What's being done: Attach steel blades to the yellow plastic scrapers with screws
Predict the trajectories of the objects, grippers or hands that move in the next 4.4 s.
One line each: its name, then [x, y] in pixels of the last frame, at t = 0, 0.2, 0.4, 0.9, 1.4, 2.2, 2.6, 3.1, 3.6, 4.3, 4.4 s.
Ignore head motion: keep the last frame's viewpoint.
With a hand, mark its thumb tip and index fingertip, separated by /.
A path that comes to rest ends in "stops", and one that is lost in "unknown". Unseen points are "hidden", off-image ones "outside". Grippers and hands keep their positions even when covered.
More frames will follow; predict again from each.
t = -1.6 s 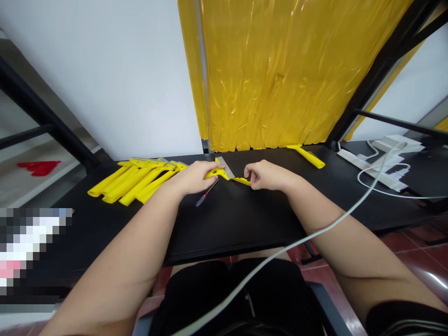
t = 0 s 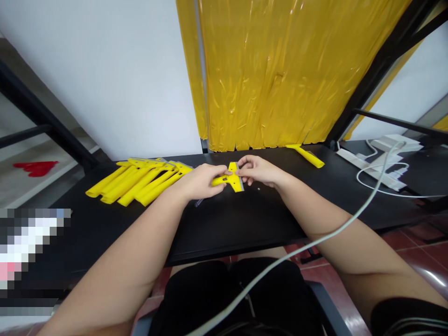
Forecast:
steel blade: [239, 177] [240, 175] [240, 173] [236, 172] [242, 179] [245, 181] [246, 182] [244, 173] [238, 172] [235, 167] [235, 167]
left hand: [225, 185]/[229, 179] [225, 182]/[235, 176] [225, 181]/[233, 177] [222, 181]/[230, 177] [227, 186]/[237, 181] [229, 187]/[239, 183] [229, 188]/[239, 183] [229, 183]/[237, 177] [225, 181]/[231, 176] [224, 178]/[232, 172] [225, 177]/[233, 171]
right hand: [233, 174]/[239, 167] [230, 172]/[238, 169] [238, 168]/[244, 171] [261, 193]/[259, 193] [242, 171]/[245, 170] [236, 173]/[241, 165] [236, 173]/[238, 168] [242, 156]/[244, 155] [265, 177]/[262, 174] [236, 178]/[239, 175] [234, 177]/[239, 173]

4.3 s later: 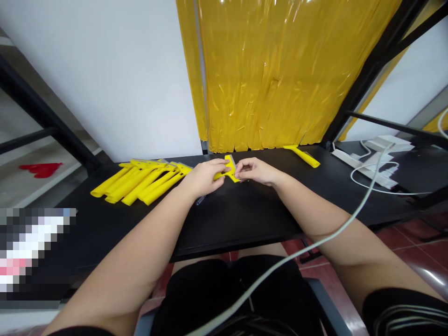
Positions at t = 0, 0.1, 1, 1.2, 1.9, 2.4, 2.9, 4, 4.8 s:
steel blade: [234, 167] [234, 167] [232, 162] [232, 161] [235, 162] [236, 166] [236, 165] [225, 146] [225, 148]
yellow clamp plate: [232, 169] [232, 169] [229, 165] [229, 164] [232, 165] [233, 169] [233, 167] [223, 152] [224, 154]
left hand: [224, 178]/[231, 172] [224, 177]/[232, 171] [222, 175]/[230, 167] [222, 174]/[230, 167] [224, 175]/[230, 171] [225, 177]/[232, 171] [224, 175]/[232, 175] [222, 162]/[215, 155] [222, 163]/[216, 156]
right hand: [235, 178]/[238, 175] [233, 177]/[238, 173] [231, 174]/[233, 172] [231, 172]/[233, 171] [231, 173]/[238, 164] [232, 173]/[237, 162] [237, 164]/[239, 164] [234, 161]/[235, 159] [231, 163]/[237, 159]

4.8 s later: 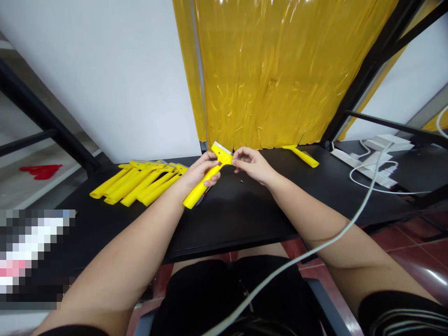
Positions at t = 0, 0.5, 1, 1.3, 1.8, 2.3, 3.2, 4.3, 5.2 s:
yellow plastic scraper handle: [205, 182] [198, 178] [195, 176] [196, 176] [196, 176] [199, 177] [201, 176] [201, 176] [206, 186]
steel blade: [223, 148] [215, 146] [209, 146] [209, 147] [210, 147] [211, 148] [213, 145] [217, 145] [230, 164]
yellow clamp plate: [222, 155] [214, 151] [207, 150] [207, 151] [209, 152] [210, 152] [211, 150] [214, 151] [227, 167]
small screwdriver: [203, 197] [203, 197] [226, 167] [238, 150] [235, 153] [237, 158] [237, 155] [236, 160] [244, 157]
left hand: [220, 164]/[214, 157] [215, 160]/[205, 154] [209, 159]/[199, 153] [209, 159]/[198, 153] [210, 160]/[200, 154] [212, 161]/[201, 154] [216, 161]/[204, 154] [217, 163]/[207, 157] [226, 173]/[219, 167]
right hand: [229, 164]/[235, 160] [222, 177]/[220, 174] [214, 195]/[209, 197] [243, 153]/[242, 152] [240, 156]/[240, 156] [240, 154]/[240, 157] [236, 157]/[240, 161] [235, 159]/[241, 168] [234, 170]/[236, 168]

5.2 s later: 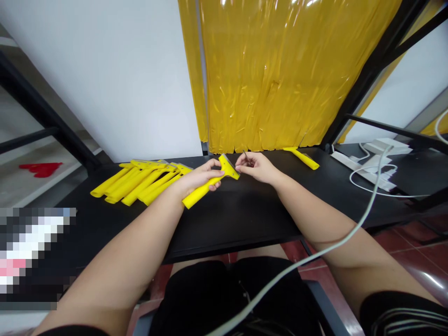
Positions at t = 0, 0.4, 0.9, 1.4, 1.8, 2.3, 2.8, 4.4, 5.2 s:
yellow plastic scraper handle: [207, 187] [212, 192] [209, 188] [206, 184] [206, 185] [206, 184] [207, 182] [195, 171] [145, 177]
steel blade: [232, 164] hidden hidden hidden hidden hidden hidden [213, 145] hidden
yellow clamp plate: [229, 168] [235, 172] [227, 166] [218, 161] [218, 161] [217, 158] [215, 155] [211, 150] hidden
small screwdriver: [246, 158] [242, 161] [237, 158] [235, 164] [236, 164] [238, 158] [236, 157] [231, 165] [228, 179]
left hand: [228, 174]/[220, 167] [235, 178]/[228, 172] [229, 172]/[220, 166] [222, 166]/[213, 161] [222, 169]/[215, 163] [221, 167]/[216, 161] [219, 166]/[214, 160] [209, 161]/[209, 151] [161, 177]/[164, 162]
right hand: [235, 171]/[237, 169] [232, 171]/[235, 168] [235, 170]/[240, 162] [238, 170]/[235, 166] [239, 167]/[235, 165] [239, 157]/[242, 162] [238, 158]/[243, 160] [235, 164]/[236, 172] [277, 157]/[280, 151]

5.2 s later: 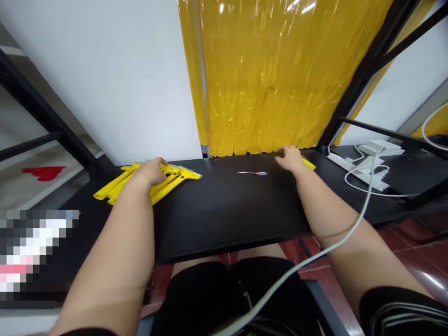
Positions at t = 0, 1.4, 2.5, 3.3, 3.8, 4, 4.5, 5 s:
yellow plastic scraper handle: [300, 159] [256, 176] [210, 173] [206, 177] stops
yellow clamp plate: hidden hidden [253, 182] [253, 182] [253, 182] [253, 182] [252, 182] [269, 171]
steel blade: hidden hidden [257, 182] [258, 178] [259, 177] [263, 173] stops
left hand: [163, 179]/[165, 165] [191, 171]/[189, 160] [218, 158]/[216, 165] [217, 173]/[210, 177] [217, 176]/[208, 180] stops
right hand: [275, 159]/[278, 153] [265, 183]/[256, 174] [246, 179]/[247, 174] [260, 182]/[255, 177] [262, 178]/[259, 174] [265, 176]/[263, 172] [254, 188]/[250, 181] [268, 173]/[268, 169]

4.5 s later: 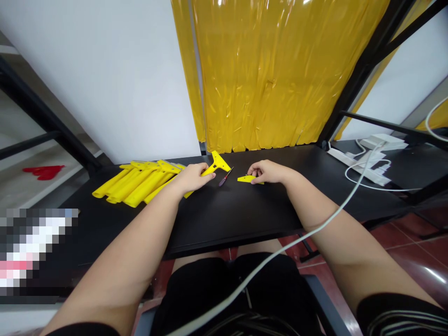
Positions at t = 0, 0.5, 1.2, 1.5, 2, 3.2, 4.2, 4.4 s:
yellow clamp plate: [250, 179] [268, 167] [260, 188] stops
steel blade: [260, 170] [258, 170] [258, 170] [259, 170] [260, 175] [266, 177] [298, 208] [300, 223]
right hand: [253, 185]/[249, 178] [266, 170]/[267, 165] [258, 184]/[259, 182] [264, 174]/[260, 168] [265, 178]/[262, 173] [275, 182]/[269, 177] [305, 222]/[295, 207] [312, 225]/[301, 222]

